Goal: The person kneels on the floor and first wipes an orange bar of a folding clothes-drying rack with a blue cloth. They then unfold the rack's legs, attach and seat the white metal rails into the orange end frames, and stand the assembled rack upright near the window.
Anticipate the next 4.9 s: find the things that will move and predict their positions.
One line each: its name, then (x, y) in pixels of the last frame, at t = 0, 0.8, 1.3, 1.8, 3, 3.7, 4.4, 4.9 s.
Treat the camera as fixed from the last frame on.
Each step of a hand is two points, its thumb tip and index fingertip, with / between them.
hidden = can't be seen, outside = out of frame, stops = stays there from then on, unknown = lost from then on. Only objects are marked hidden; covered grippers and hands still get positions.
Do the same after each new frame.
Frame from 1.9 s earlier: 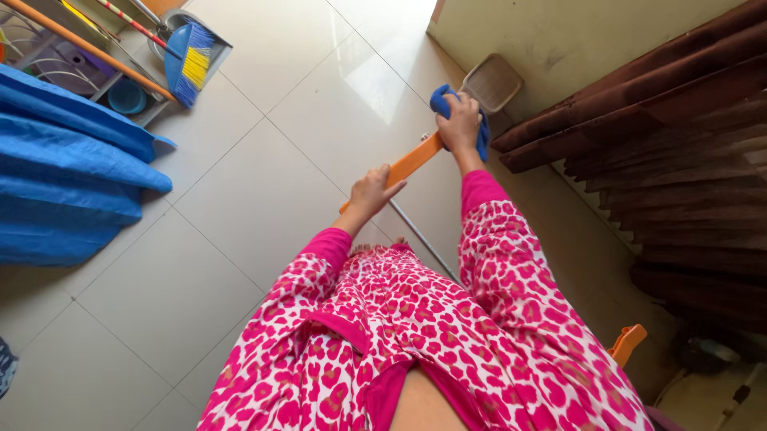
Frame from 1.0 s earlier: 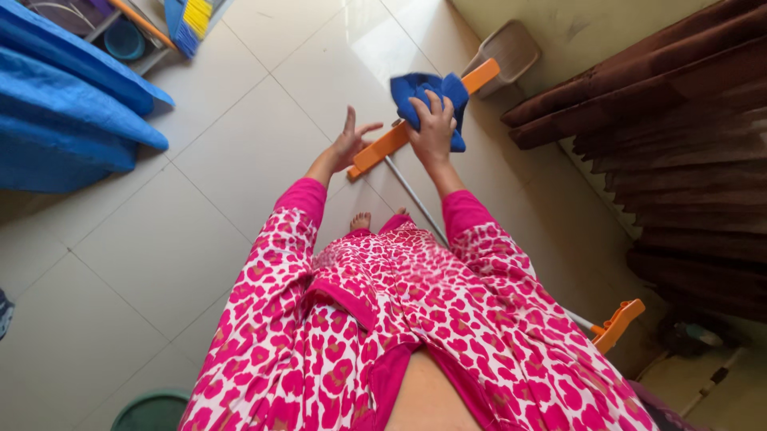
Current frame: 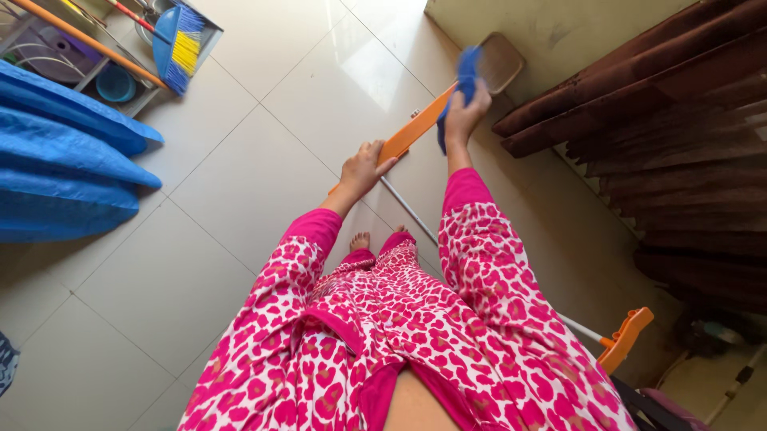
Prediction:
blue cloth: (461, 93) (382, 186) (392, 175) (412, 118) (472, 207) outside outside outside
orange and white drying rack: (439, 248) (478, 243) (482, 254) (457, 254) outside stops
left hand: (393, 159)/(381, 143) (397, 155)/(380, 151) (390, 154)/(385, 135) (387, 151)/(381, 149) (470, 178)/(481, 165) outside outside outside
right hand: (459, 93)/(472, 79) (397, 148)/(393, 144) (412, 157)/(403, 150) (401, 146)/(400, 131) (528, 221)/(537, 207) outside outside outside

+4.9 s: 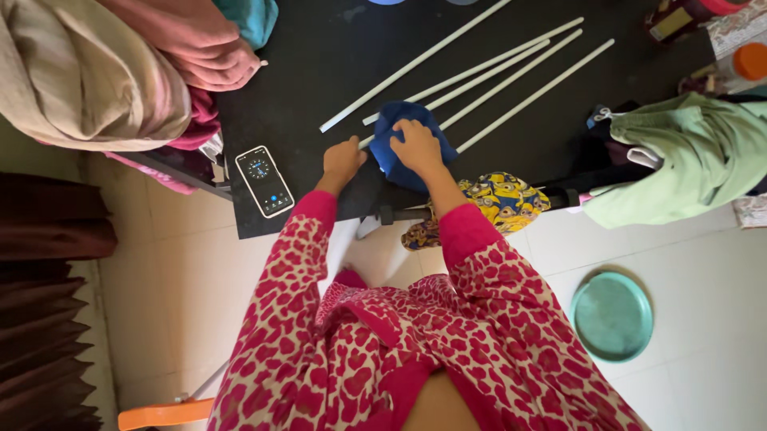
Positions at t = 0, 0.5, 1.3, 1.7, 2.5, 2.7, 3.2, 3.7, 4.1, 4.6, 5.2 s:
orange and white drying rack: (174, 411) (174, 411) (174, 411) (174, 411) outside outside outside outside stops
white metal rod: (453, 95) (334, 104) outside outside outside outside outside outside outside outside outside
left hand: (362, 152)/(355, 147) (311, 175)/(305, 178) outside outside outside outside outside outside outside outside outside
right hand: (392, 141)/(397, 130) (365, 111)/(370, 94) outside outside outside outside outside outside outside outside outside

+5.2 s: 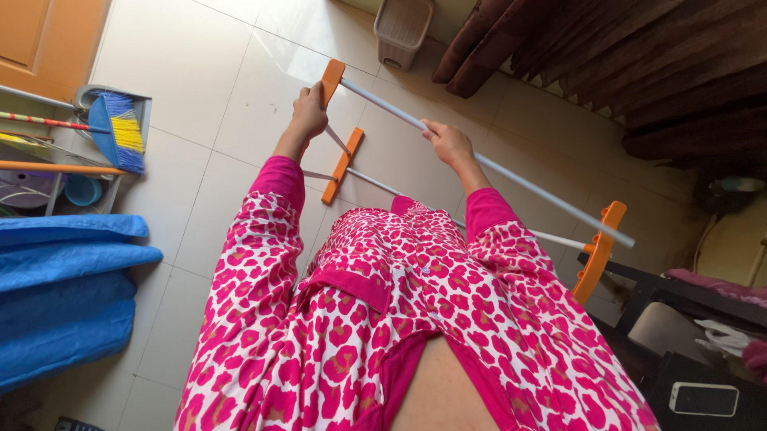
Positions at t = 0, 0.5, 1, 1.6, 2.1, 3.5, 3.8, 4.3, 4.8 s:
white metal rod: (487, 162) (495, 161) (473, 175) (477, 169) (481, 166) (467, 172) (481, 152) (476, 157) (466, 156)
left hand: (321, 108)/(319, 79) (332, 114)/(315, 91) (326, 108)/(313, 85) (326, 110)/(313, 88) (324, 109)/(313, 88) (317, 111)/(309, 90) (318, 111)/(309, 88) (318, 112)/(307, 90) (313, 106)/(298, 80)
right hand: (424, 132)/(424, 121) (425, 138)/(410, 121) (409, 141)/(403, 126) (411, 139)/(404, 124) (415, 137)/(409, 122) (402, 142)/(396, 127) (409, 130)/(400, 116) (404, 132)/(396, 117) (394, 125)/(388, 112)

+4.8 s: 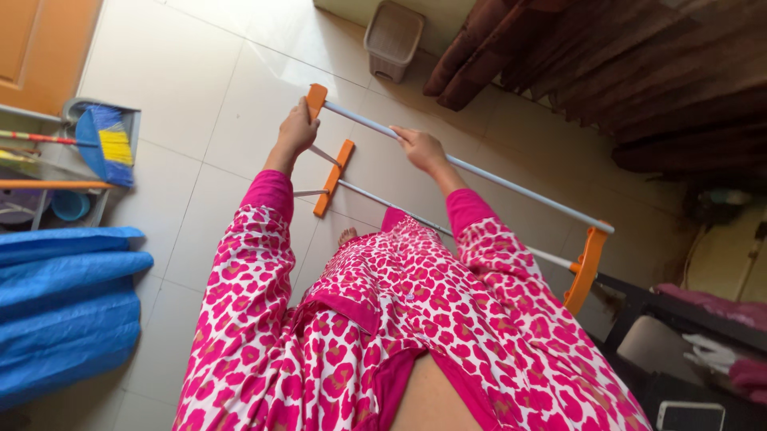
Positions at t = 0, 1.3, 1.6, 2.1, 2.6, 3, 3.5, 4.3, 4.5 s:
orange and white drying rack: (425, 210) (448, 179) (455, 178) (457, 176) (455, 176) (453, 173) (476, 175) (491, 161) (491, 161)
white metal rod: (469, 168) (505, 124) (503, 123) (494, 122) (489, 120) (487, 117) (506, 102) stops
left hand: (318, 121)/(303, 96) (630, 181)/(652, 164) (641, 183)/(664, 176) (630, 183)/(654, 178) (623, 180)/(652, 178) (626, 180)/(658, 179) (670, 199)/(698, 188) (739, 367)/(758, 378) outside
right hand: (398, 138)/(391, 126) (636, 196)/(673, 192) (645, 197)/(675, 186) (656, 197)/(688, 185) (653, 195)/(686, 183) (651, 192)/(686, 179) (670, 206)/(705, 200) outside outside

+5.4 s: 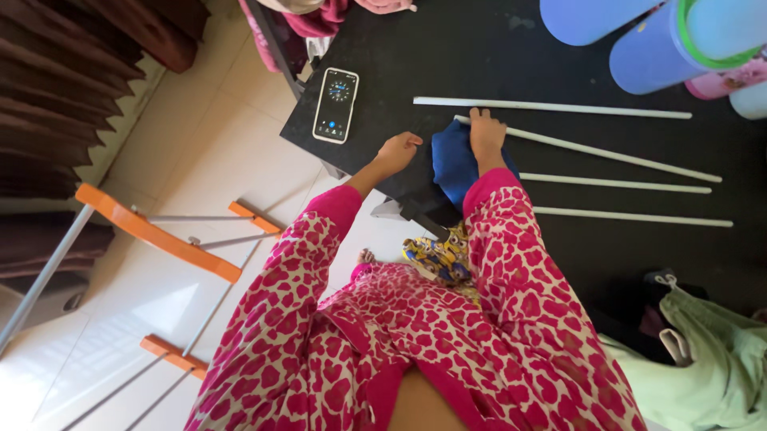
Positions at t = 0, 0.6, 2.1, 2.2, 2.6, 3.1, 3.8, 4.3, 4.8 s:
orange and white drying rack: (138, 305) (138, 305) (138, 305) (138, 305) (138, 305) (185, 344) (188, 349) (186, 344) (178, 345)
white metal rod: (587, 148) (545, 92) (103, 414) (113, 392) (91, 377) (97, 371) (94, 356) (100, 348) (100, 355)
left hand: (411, 145)/(419, 141) (408, 140)/(412, 130) (41, 426)/(58, 407) (61, 430)/(62, 417) outside outside outside outside outside
right hand: (476, 117)/(476, 111) (436, 63)/(431, 46) (61, 428)/(29, 430) (65, 419)/(42, 422) (54, 417)/(35, 423) (70, 406)/(50, 417) (73, 401)/(57, 403) (70, 394)/(72, 391) (60, 410)/(72, 399)

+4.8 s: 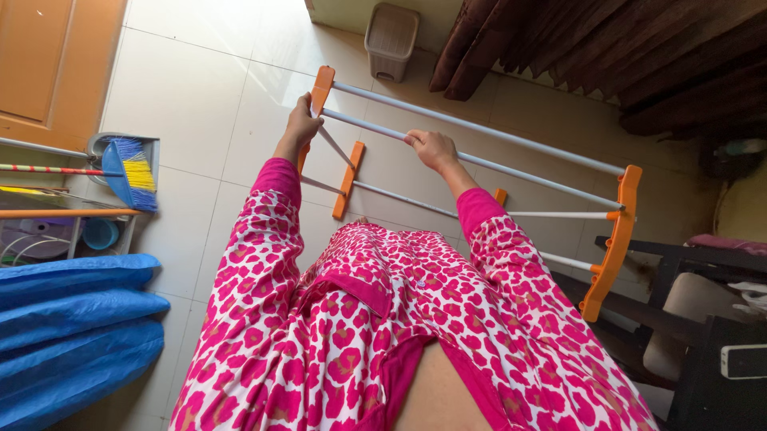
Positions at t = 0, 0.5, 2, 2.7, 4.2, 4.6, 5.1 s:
orange and white drying rack: (443, 194) (444, 189) (445, 217) (446, 218) (508, 171) stops
white metal rod: (479, 128) (479, 128) (487, 163) (495, 169) (492, 73) stops
white metal rod: (472, 159) (475, 155) (471, 88) stops
left hand: (321, 118)/(306, 91) (321, 119)/(306, 89) (347, 142)/(332, 124) (348, 144)/(338, 129) (764, 390)/outside outside outside
right hand: (407, 139)/(408, 140) (392, 141)/(399, 128) (370, 139)/(371, 126) (370, 130)/(370, 136) (754, 386)/outside outside outside

